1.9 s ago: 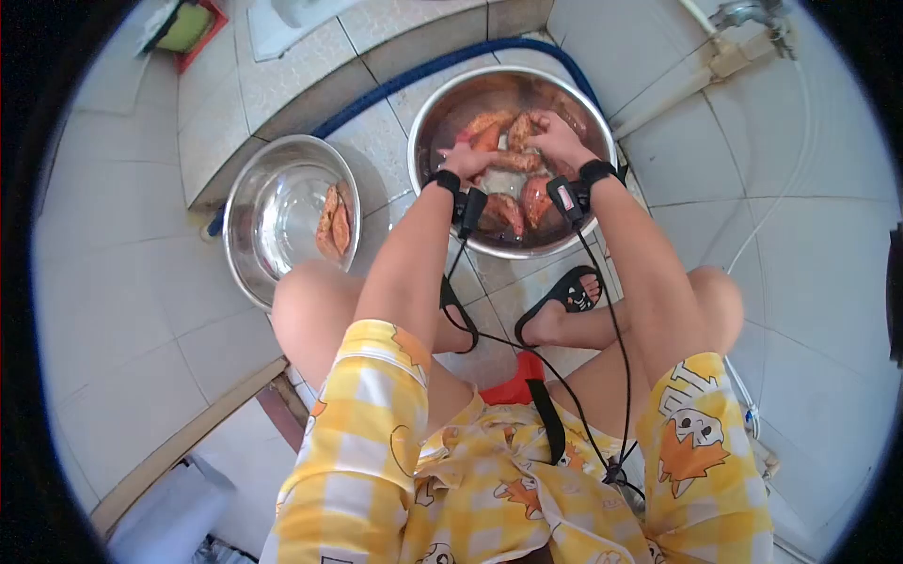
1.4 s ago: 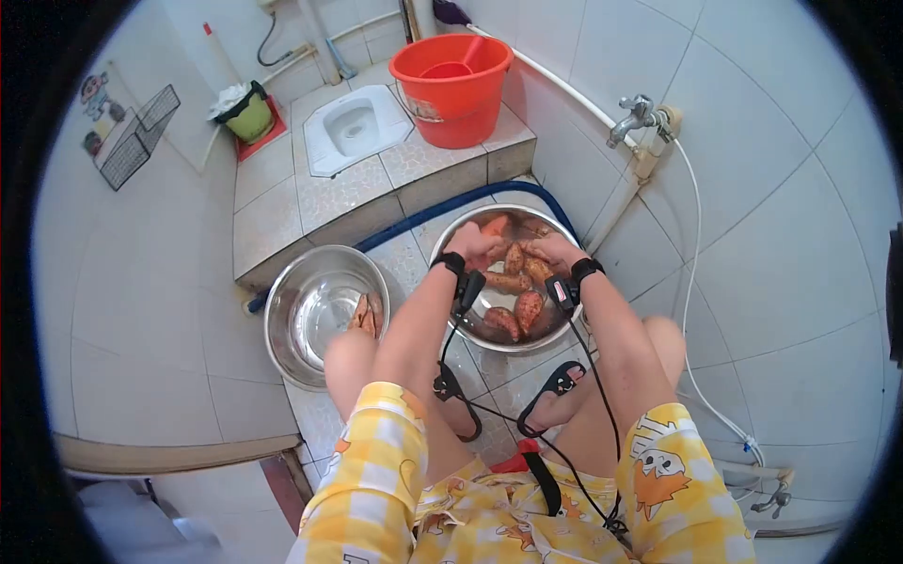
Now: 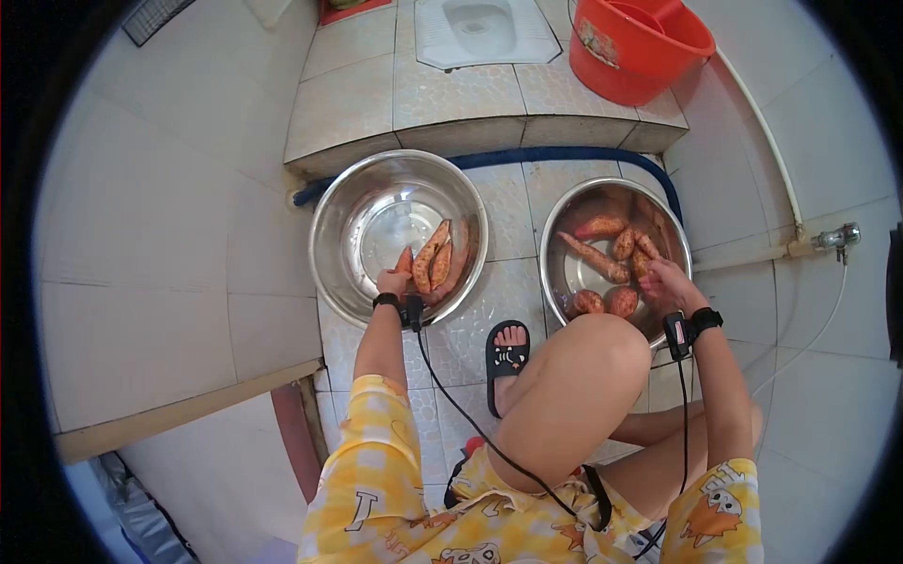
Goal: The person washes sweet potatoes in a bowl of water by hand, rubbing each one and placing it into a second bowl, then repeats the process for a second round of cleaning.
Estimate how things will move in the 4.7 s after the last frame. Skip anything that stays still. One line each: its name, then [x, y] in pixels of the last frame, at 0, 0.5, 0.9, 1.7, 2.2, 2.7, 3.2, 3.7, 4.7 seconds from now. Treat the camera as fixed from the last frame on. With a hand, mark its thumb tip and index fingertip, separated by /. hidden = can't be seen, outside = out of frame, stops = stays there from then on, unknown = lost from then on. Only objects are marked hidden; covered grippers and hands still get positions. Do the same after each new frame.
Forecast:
small slender sweet potato: [404, 262] [403, 261] [401, 272] [426, 278] [405, 267] stops
left hand: [409, 274]/[399, 275] [420, 269]/[396, 255] [455, 279]/[425, 249] [433, 266]/[417, 248] [409, 251]/[401, 249] [571, 47]/[567, 65] [598, 276]/[593, 276] [578, 294]/[566, 269] [578, 299]/[576, 289]
right hand: [650, 262]/[648, 265] [641, 262]/[637, 267] [643, 279]/[639, 284] [642, 280]/[638, 283] [645, 277]/[639, 280] [653, 279]/[643, 285] [597, 313]/[611, 300] [590, 310]/[598, 301] [598, 301]/[602, 291]

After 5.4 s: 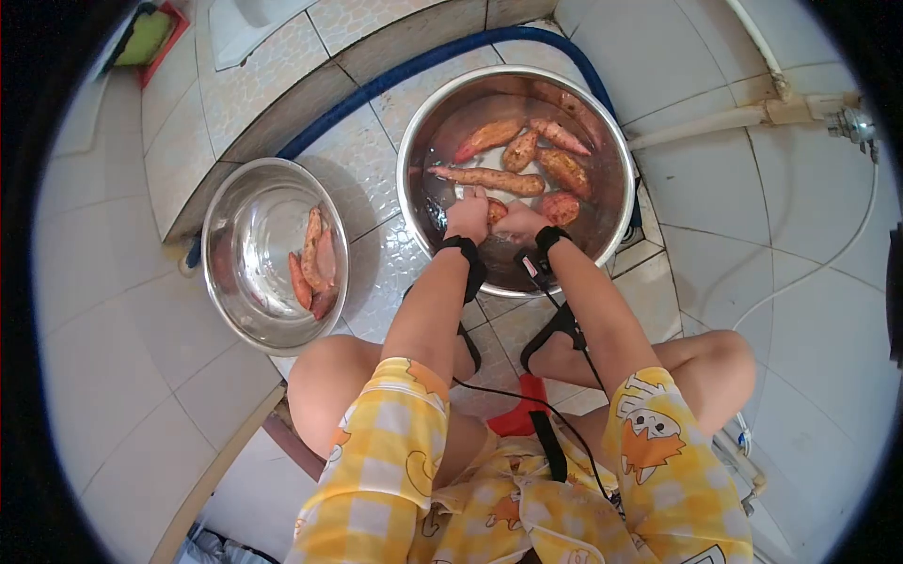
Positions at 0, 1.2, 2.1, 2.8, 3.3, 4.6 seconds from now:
left hand: [483, 220]/[478, 194] [471, 214]/[471, 190] [488, 237]/[478, 233] [464, 209]/[461, 189] [480, 216]/[479, 190] [490, 226]/[473, 206]
right hand: [494, 231]/[503, 230] [499, 225]/[509, 230] [519, 216]/[521, 214] [529, 206]/[522, 215] [536, 206]/[534, 210] [500, 219]/[501, 214]

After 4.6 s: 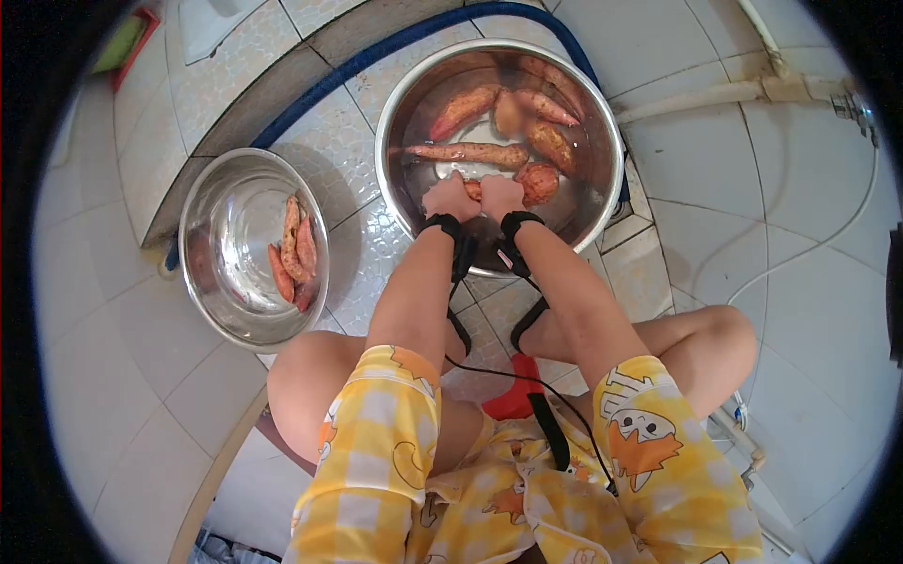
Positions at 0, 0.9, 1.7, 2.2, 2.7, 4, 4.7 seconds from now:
left hand: [475, 204]/[456, 184] [479, 226]/[469, 219] [489, 205]/[486, 193] [474, 182]/[474, 180] [450, 152]/[445, 161] [468, 162]/[493, 167] [470, 164]/[498, 182]
right hand: [484, 197]/[486, 191] [493, 195]/[492, 187] [494, 172]/[495, 168] [486, 190]/[500, 175] [466, 168]/[477, 173] [472, 160]/[464, 172] [484, 159]/[476, 171]

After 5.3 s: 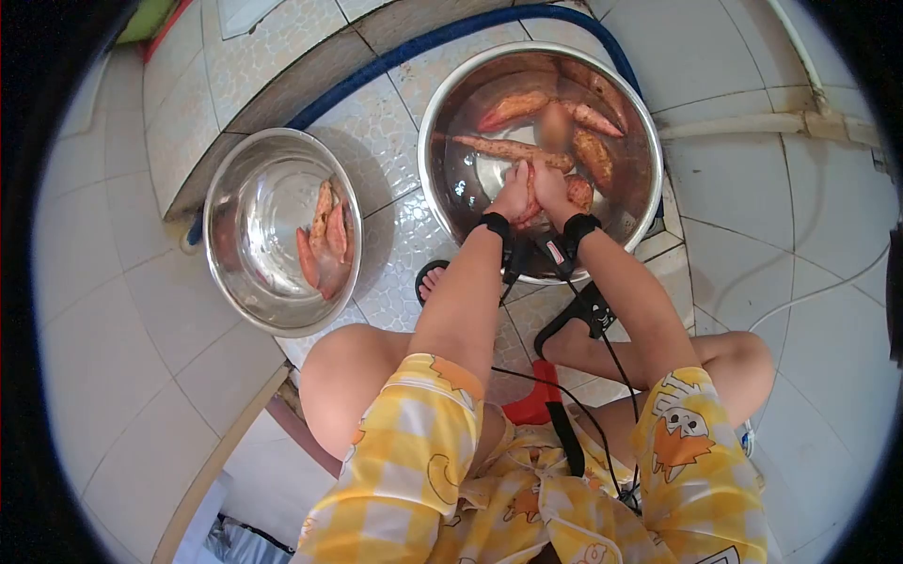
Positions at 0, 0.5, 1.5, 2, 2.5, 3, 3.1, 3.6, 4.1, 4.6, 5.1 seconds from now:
plump tapered sweet potato: [531, 193] [528, 195] [522, 183] [519, 201] [519, 192] [508, 185] [510, 183] [525, 186] [513, 201] [501, 191] [514, 186]
left hand: [522, 160]/[534, 172] [516, 162]/[542, 197] [508, 176]/[510, 183] [509, 187]/[506, 191] [508, 174]/[507, 187] [502, 174]/[503, 183] [508, 178]/[507, 184] [524, 181]/[534, 174] [507, 198]/[514, 197] [497, 185]/[503, 183] [500, 164]/[519, 173]
right hand: [535, 159]/[534, 173] [537, 163]/[527, 178] [519, 171]/[525, 163] [521, 178]/[527, 177] [535, 175]/[526, 184] [559, 164]/[547, 169] [569, 167]/[556, 174] [631, 212]/[628, 204] [609, 197]/[581, 213] [540, 196]/[534, 209] [547, 181]/[521, 193]

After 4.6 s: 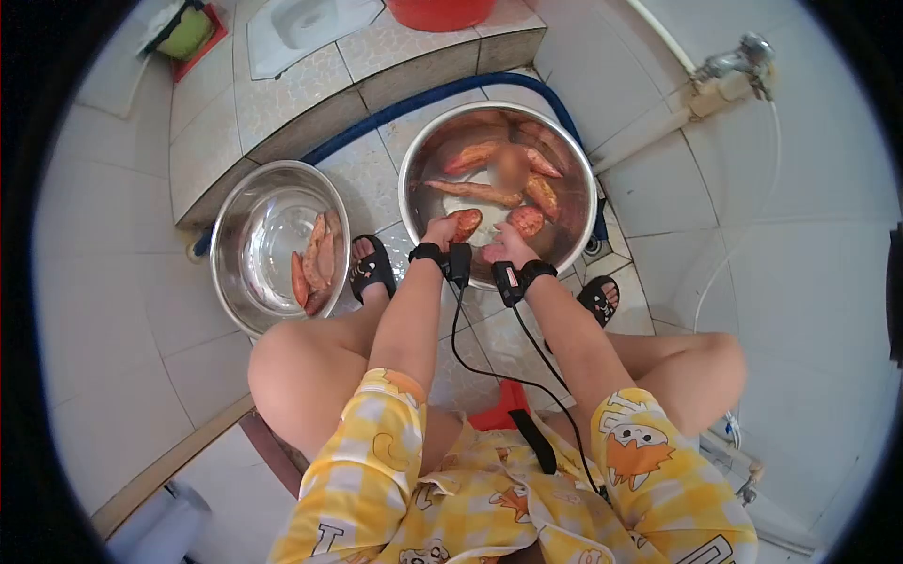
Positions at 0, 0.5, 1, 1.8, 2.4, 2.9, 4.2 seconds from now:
plump tapered sweet potato: [464, 223] [474, 216] [478, 228] [482, 230] [482, 225] [482, 214] [486, 224]
left hand: [461, 218]/[466, 216] [463, 198]/[478, 205] [474, 213]/[476, 213] [477, 219]/[475, 225] [487, 239]/[471, 219] [490, 233]/[479, 238] [476, 228]/[473, 218]
right hand: [495, 222]/[492, 238] [499, 207]/[479, 219] [482, 208]/[481, 216] [486, 210]/[495, 210] [489, 206]/[489, 212] [498, 198]/[486, 198] [486, 224]/[477, 219]

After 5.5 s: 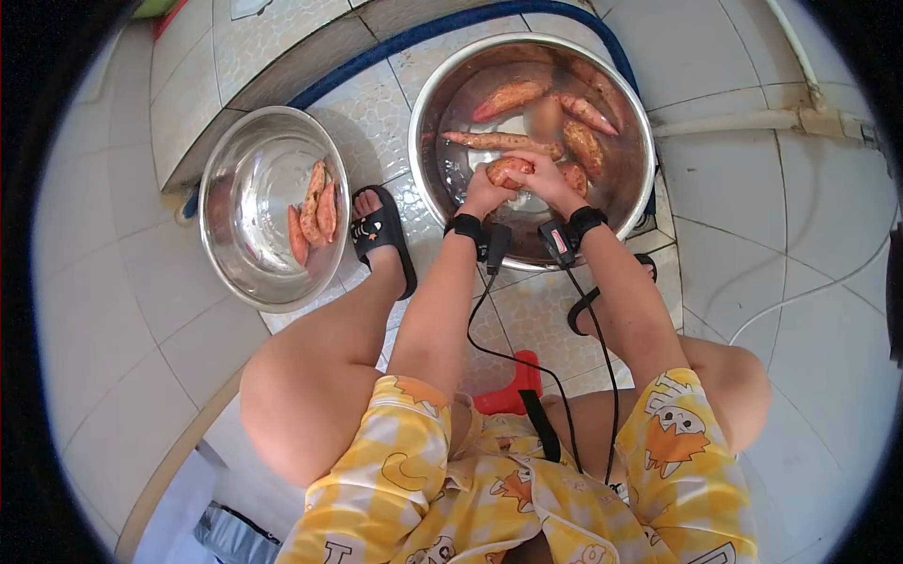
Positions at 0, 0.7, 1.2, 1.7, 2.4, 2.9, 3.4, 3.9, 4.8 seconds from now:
left hand: [515, 193]/[503, 170] [519, 187]/[506, 160] [521, 163]/[514, 159] [505, 164]/[495, 173] [486, 159]/[503, 169] [484, 155]/[480, 164] [490, 159]/[497, 178] [502, 163]/[515, 172] [497, 156]/[522, 172]
right hand: [508, 170]/[504, 156] [532, 151]/[520, 154] [538, 157]/[522, 154] [532, 151]/[518, 153] [538, 158]/[540, 164] [528, 151]/[518, 167] [506, 161]/[500, 167] [525, 156]/[518, 166] [522, 153]/[512, 154]

